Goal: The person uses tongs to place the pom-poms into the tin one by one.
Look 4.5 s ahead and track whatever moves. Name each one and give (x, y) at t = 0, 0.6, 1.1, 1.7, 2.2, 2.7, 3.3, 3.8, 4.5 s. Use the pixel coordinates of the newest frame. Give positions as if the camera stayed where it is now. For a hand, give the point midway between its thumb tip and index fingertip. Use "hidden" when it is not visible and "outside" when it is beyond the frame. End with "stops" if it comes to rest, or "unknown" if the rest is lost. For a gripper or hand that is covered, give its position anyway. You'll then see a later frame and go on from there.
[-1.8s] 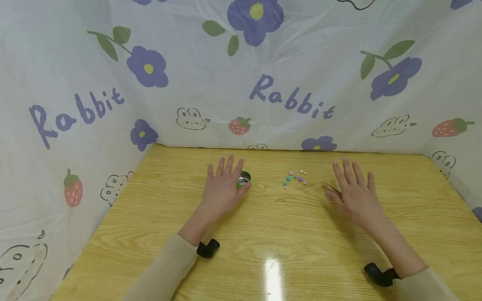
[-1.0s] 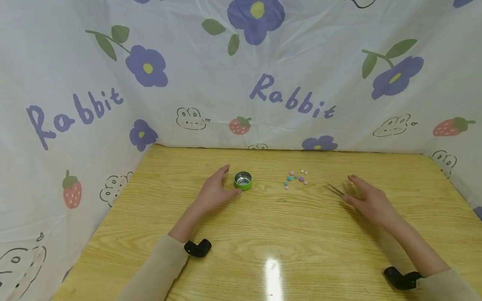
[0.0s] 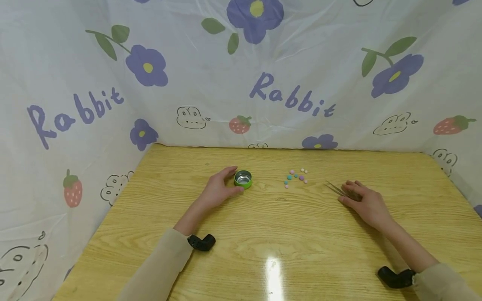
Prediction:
metal tweezers: (338, 190) (338, 189) (338, 189) (339, 184) (333, 179) (327, 185) (321, 186) stops
right hand: (332, 190) (332, 191) (332, 191) (332, 186) (326, 182) (319, 185) (317, 188) stops

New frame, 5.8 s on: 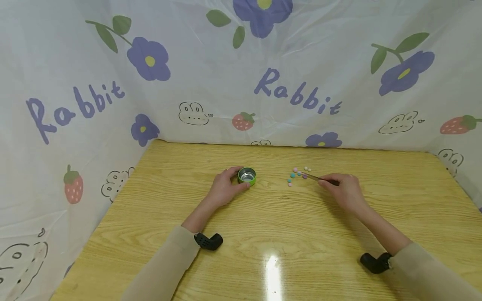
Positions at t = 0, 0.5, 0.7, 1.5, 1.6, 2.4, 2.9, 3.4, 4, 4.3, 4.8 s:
metal tweezers: (319, 179) (305, 176) (300, 175) (276, 172) (272, 173) (266, 175) (272, 174) (283, 175) (309, 173) (318, 175) (320, 176)
small pale pink pom-pom: (304, 173) (289, 170) (284, 170) (260, 168) (256, 169) (250, 174) hidden hidden hidden hidden hidden
right hand: (310, 180) (300, 178) (296, 178) (272, 175) (268, 175) (262, 178) (268, 177) (279, 178) (303, 176) (311, 177) (316, 179)

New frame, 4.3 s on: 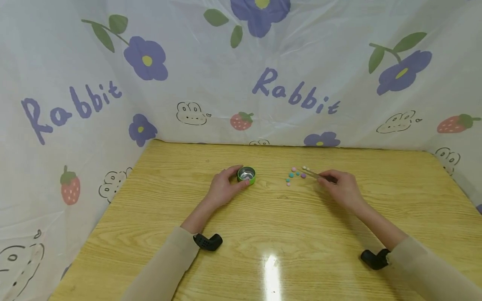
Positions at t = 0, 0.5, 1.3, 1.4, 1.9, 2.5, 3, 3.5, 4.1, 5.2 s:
metal tweezers: (316, 175) (318, 175) (318, 179) (318, 179) (318, 179) (319, 176) (314, 176) (307, 177) (299, 175) (272, 174)
purple pom-pom: (303, 176) (303, 176) (303, 176) (303, 176) (304, 175) (305, 171) (301, 171) (292, 172) (285, 170) (258, 170)
right hand: (310, 177) (315, 178) (313, 181) (313, 181) (313, 182) (314, 179) (310, 179) (303, 180) (295, 178) (268, 177)

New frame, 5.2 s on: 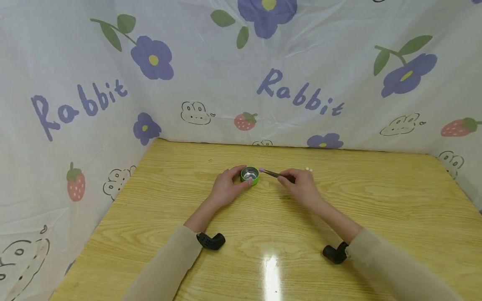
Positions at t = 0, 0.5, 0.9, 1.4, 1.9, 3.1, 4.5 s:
metal tweezers: (275, 174) (268, 174) (268, 175) (269, 173) (285, 174) (323, 174) (324, 176)
purple pom-pom: (261, 170) (254, 171) (253, 172) (252, 177) (252, 177) hidden hidden
right hand: (271, 178) (264, 177) (263, 177) (265, 176) (279, 177) (319, 179) (322, 180)

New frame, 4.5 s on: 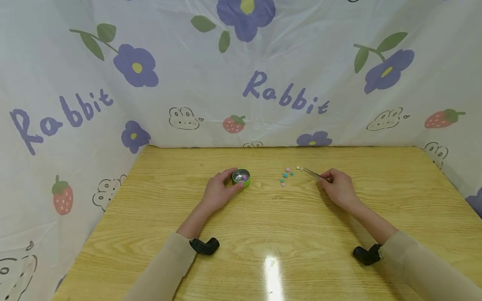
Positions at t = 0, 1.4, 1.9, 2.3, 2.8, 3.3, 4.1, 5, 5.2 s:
metal tweezers: (314, 174) (316, 174) (315, 172) (305, 171) (292, 168) (279, 167) (260, 175) (265, 177) (273, 176)
small white pom-pom: (301, 169) (302, 169) (301, 166) (291, 164) (278, 163) (265, 162) (245, 170) hidden hidden
right hand: (312, 178) (312, 179) (311, 176) (302, 175) (291, 174) (277, 173) (258, 180) (263, 181) (270, 180)

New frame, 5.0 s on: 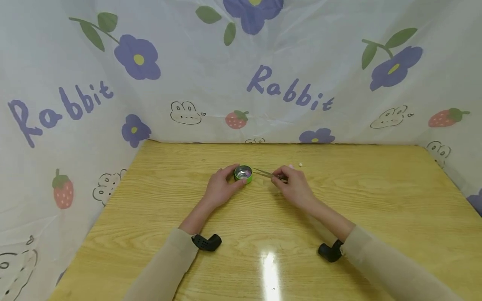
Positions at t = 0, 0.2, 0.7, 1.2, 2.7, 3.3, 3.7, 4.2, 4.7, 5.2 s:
metal tweezers: (267, 174) (275, 173) (295, 170) (309, 167) (313, 169) (312, 169) (313, 170) (312, 167) (307, 166) (298, 168)
small cream pom-pom: (300, 164) (300, 164) (300, 164) (300, 164) (300, 164) (300, 164) (300, 164) (299, 161) (293, 160) (284, 162)
right hand: (265, 178) (272, 177) (292, 173) (305, 171) (310, 172) (309, 172) (310, 173) (309, 171) (304, 170) (296, 172)

